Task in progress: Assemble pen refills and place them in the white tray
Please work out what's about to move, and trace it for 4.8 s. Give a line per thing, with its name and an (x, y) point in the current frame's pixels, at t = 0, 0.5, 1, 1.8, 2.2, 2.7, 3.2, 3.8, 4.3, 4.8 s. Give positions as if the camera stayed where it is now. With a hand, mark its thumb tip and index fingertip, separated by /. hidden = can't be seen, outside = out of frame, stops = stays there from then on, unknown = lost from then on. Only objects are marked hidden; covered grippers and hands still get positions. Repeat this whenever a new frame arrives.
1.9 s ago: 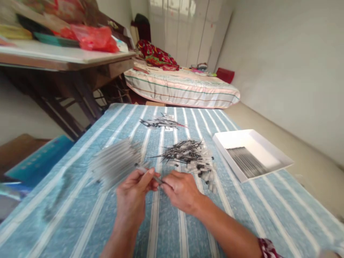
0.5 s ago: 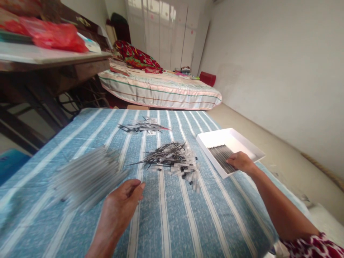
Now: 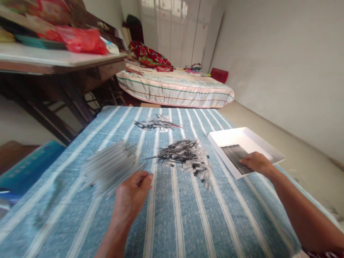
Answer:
translucent gray pen: hidden hidden hidden (149, 175) (152, 179) (159, 179) (157, 180) (151, 175) (161, 180) (166, 181)
left hand: (152, 176)/(150, 177) (132, 179)/(134, 174) (135, 182)/(135, 186) (149, 178)/(153, 174) (153, 180)/(157, 179) (159, 184)/(164, 182) (161, 186)/(164, 186) (153, 181)/(156, 167) (162, 186)/(168, 176) (165, 188)/(171, 176)
right hand: (241, 160)/(246, 167) (220, 162)/(224, 169) (184, 173)/(188, 181) (179, 166)/(178, 167) (180, 164)/(179, 163) (182, 167)/(182, 169) (168, 179)/(164, 179) (174, 170)/(175, 173) (172, 178)/(173, 174) (171, 178)/(171, 177)

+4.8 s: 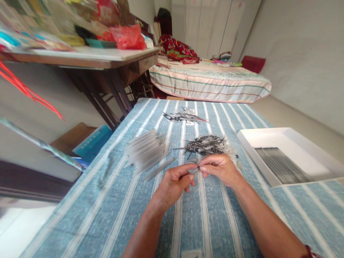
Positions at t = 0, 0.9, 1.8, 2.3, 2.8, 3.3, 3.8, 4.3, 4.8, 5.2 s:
translucent gray pen: (195, 171) (192, 175) (192, 176) (192, 176) (193, 176) (193, 177) (192, 176) (187, 177) (168, 168) (165, 167)
left hand: (194, 177)/(199, 167) (193, 180)/(200, 178) (191, 182)/(195, 188) (191, 182)/(196, 184) (191, 181)/(196, 184) (192, 182)/(196, 184) (192, 182)/(197, 182) (191, 180)/(188, 186) (171, 158)/(167, 163) (157, 156)/(157, 158)
right hand: (201, 169)/(200, 168) (198, 174)/(197, 178) (195, 174)/(201, 181) (195, 172)/(199, 178) (196, 170)/(200, 180) (196, 169)/(202, 180) (193, 172)/(202, 181) (196, 164)/(203, 175) (192, 168)/(194, 168) (189, 179)/(192, 180)

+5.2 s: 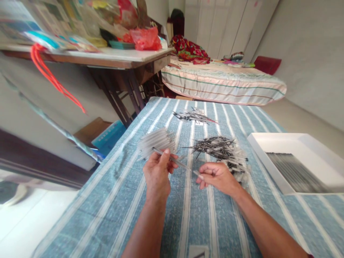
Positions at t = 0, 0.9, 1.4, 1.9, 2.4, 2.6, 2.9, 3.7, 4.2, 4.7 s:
translucent gray pen: (176, 162) (180, 162) (182, 164) (186, 158) (284, 153) (290, 163) (291, 166) hidden hidden hidden
left hand: (170, 150)/(169, 153) (180, 153)/(178, 157) (181, 154)/(179, 159) (191, 154)/(190, 158) (200, 159)/(197, 159) (201, 160)/(198, 159) (202, 162)/(197, 161) (193, 164)/(191, 166) (187, 162)/(185, 163) (179, 158)/(177, 159)
right hand: (199, 176)/(201, 177) (196, 173)/(198, 174) (197, 173)/(200, 176) (196, 170)/(199, 176) (295, 162)/(292, 162) (295, 169)/(293, 170) (298, 172)/(296, 174) (217, 165)/(217, 170) (195, 144)/(200, 141) (196, 156)/(201, 152)

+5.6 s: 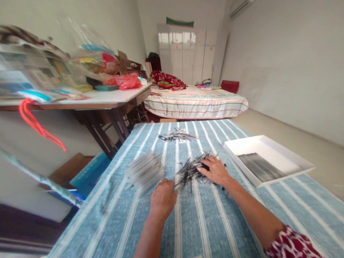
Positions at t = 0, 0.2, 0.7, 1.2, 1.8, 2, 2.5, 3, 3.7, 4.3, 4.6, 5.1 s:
translucent gray pen: hidden hidden hidden hidden hidden (170, 190) (175, 209) (175, 212) (178, 209) (179, 214) (179, 216) (181, 207)
left hand: (173, 192)/(174, 192) (171, 194)/(174, 195) (170, 195)/(175, 196) (171, 194)/(174, 194) (169, 199)/(174, 198) (173, 191)/(174, 190) (183, 186)/(181, 186) (183, 192)/(185, 187) (185, 194)/(187, 188) (188, 196)/(191, 192) (187, 194)/(190, 191) (185, 195)/(187, 187)
right hand: (199, 169)/(200, 163) (199, 173)/(199, 165) (214, 165)/(215, 159) (209, 173)/(213, 167) (209, 180)/(209, 173) (213, 179)/(211, 174) (208, 179)/(204, 175) (207, 183)/(203, 180) (197, 176)/(199, 179) (194, 178)/(192, 179) (191, 181)/(188, 183) (196, 180)/(192, 176)

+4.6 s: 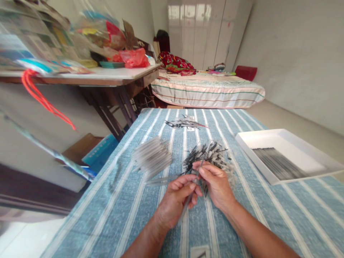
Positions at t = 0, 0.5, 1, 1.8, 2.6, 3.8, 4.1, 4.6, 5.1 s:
translucent gray pen: (186, 204) (188, 197) (186, 201) (188, 208) (188, 205) (186, 210) (186, 210) (185, 214) (185, 214)
left hand: (195, 183)/(198, 180) (193, 185)/(196, 176) (192, 187)/(195, 178) (198, 191)/(202, 183) (199, 189)/(201, 186) (201, 195)/(201, 193) (202, 195)/(201, 195) (202, 196)/(202, 198) (203, 196)/(200, 195)
right hand: (200, 170)/(197, 172) (206, 170)/(202, 165) (232, 157)/(229, 158) (237, 160)/(234, 160) (206, 184)/(206, 181) (204, 193)/(204, 190) (203, 192)/(202, 187) (202, 192)/(204, 196) (201, 190)/(204, 193)

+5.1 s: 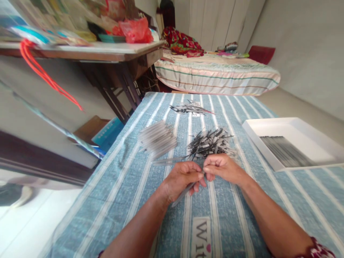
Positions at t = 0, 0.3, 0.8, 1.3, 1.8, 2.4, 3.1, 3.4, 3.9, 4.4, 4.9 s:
translucent gray pen: (188, 189) (188, 189) (188, 188) (189, 188) (192, 174) (186, 173) (189, 163) (189, 165) (192, 169) (192, 172) (185, 162)
left hand: (205, 175)/(202, 174) (205, 176)/(203, 175) (205, 176)/(202, 175) (205, 178)/(201, 175) (206, 173)/(202, 174) (194, 159)/(193, 166) (193, 157)/(190, 158) (194, 158)/(192, 159) (197, 162)/(196, 164) (198, 163)/(194, 165) (190, 156)/(186, 160)
right hand: (204, 170)/(206, 173) (203, 170)/(206, 174) (203, 166)/(207, 174) (202, 168)/(208, 175) (199, 162)/(207, 170) (224, 153)/(226, 154) (232, 169)/(225, 166) (230, 168)/(225, 167) (225, 168)/(224, 169) (223, 169)/(220, 170) (217, 169)/(215, 169)

